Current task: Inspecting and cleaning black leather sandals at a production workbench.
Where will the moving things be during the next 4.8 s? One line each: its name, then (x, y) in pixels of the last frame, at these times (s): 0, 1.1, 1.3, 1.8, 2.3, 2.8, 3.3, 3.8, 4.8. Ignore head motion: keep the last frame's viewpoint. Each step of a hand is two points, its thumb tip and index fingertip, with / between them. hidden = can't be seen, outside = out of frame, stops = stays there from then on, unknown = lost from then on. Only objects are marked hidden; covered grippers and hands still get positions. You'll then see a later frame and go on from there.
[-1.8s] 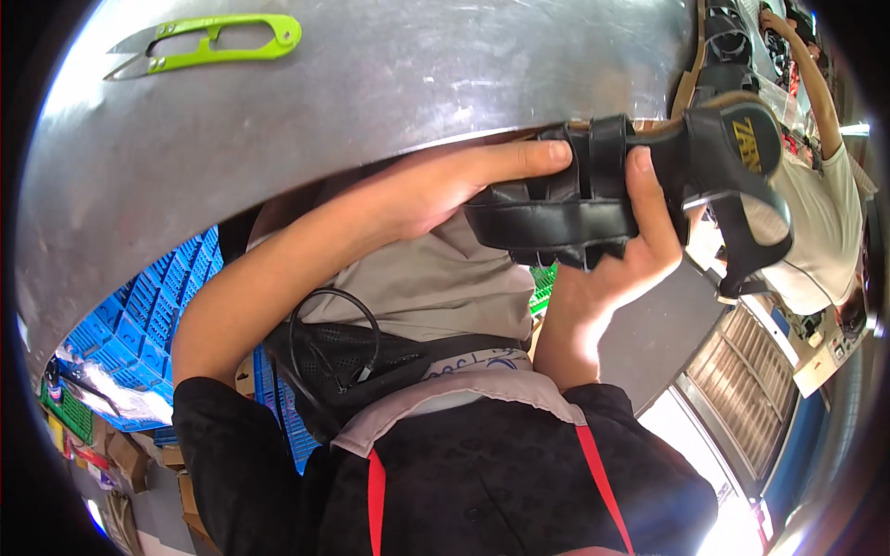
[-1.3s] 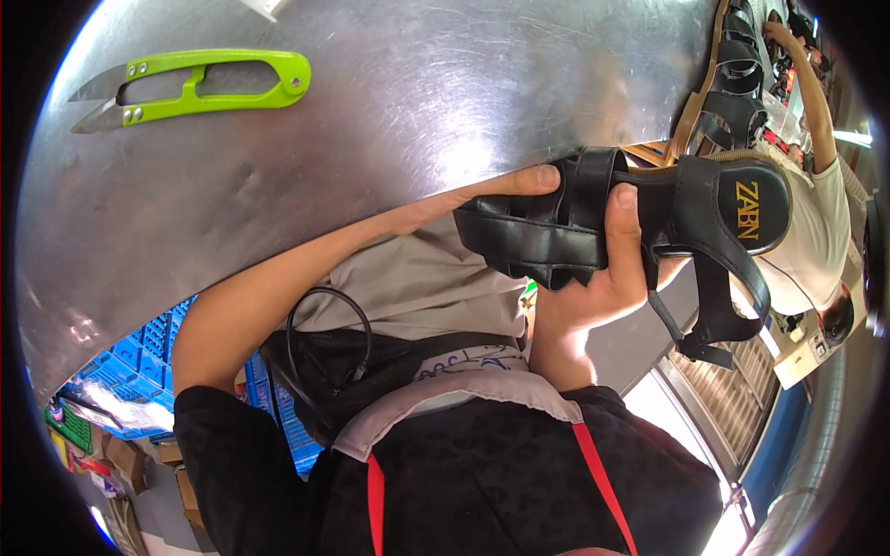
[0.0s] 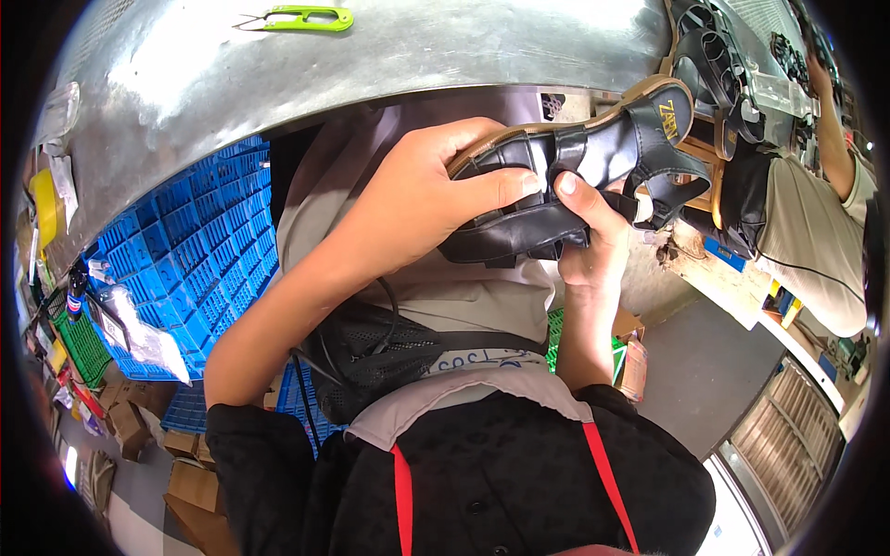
black leather sandal: (581, 174) (647, 173) (649, 168) (624, 144) (614, 186) (614, 168) (631, 138) (638, 143) (636, 134)
left hand: (530, 188)/(522, 160) (527, 112)/(558, 144) (530, 115)/(552, 157) (529, 119)/(536, 132) (546, 236)/(530, 196) (538, 140)/(520, 158) (538, 103)/(549, 127) (560, 107)/(565, 145) (560, 149)/(561, 172)
right hand: (566, 177)/(570, 137) (589, 158)/(609, 140) (596, 141)/(622, 127) (625, 128)/(622, 107) (631, 178)/(632, 124) (598, 159)/(627, 132) (597, 120)/(638, 101) (606, 132)/(648, 108) (627, 127)/(647, 96)

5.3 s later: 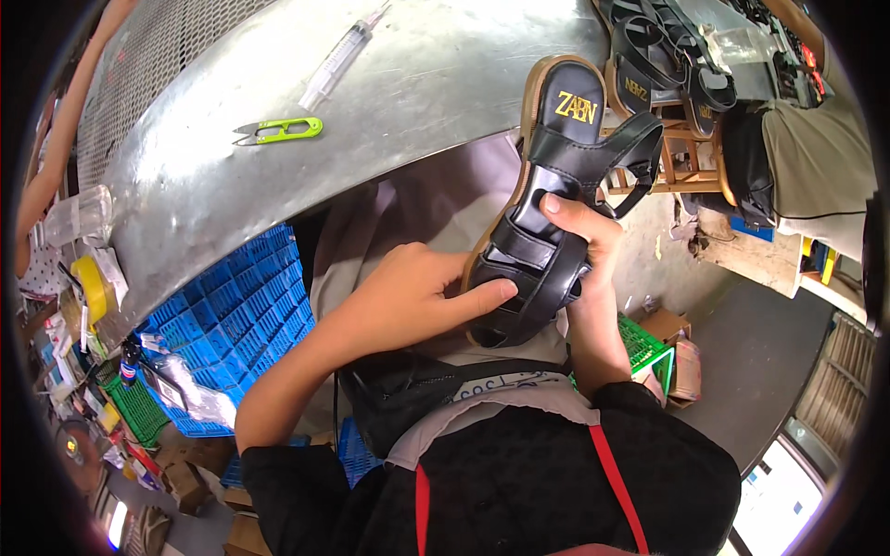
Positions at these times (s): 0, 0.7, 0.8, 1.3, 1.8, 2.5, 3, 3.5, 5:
black leather sandal: (549, 208) (496, 190) (491, 200) (475, 193) (491, 208) (479, 209) (459, 217) (448, 247) (417, 206)
left hand: (509, 295)/(478, 295) (426, 203)/(433, 182) (425, 207)/(430, 185) (398, 177)/(399, 170) (431, 183)/(433, 169) (419, 180)/(420, 165) (350, 207)/(353, 203) (321, 264)/(328, 241) (247, 189)/(273, 178)
right hand: (553, 197)/(532, 173) (605, 194)/(543, 164) (579, 154)/(550, 146) (528, 154)/(533, 147) (505, 166)/(537, 146) (493, 176)/(525, 157) (528, 160)/(522, 151) (545, 172)/(524, 155) (515, 169)/(487, 186)

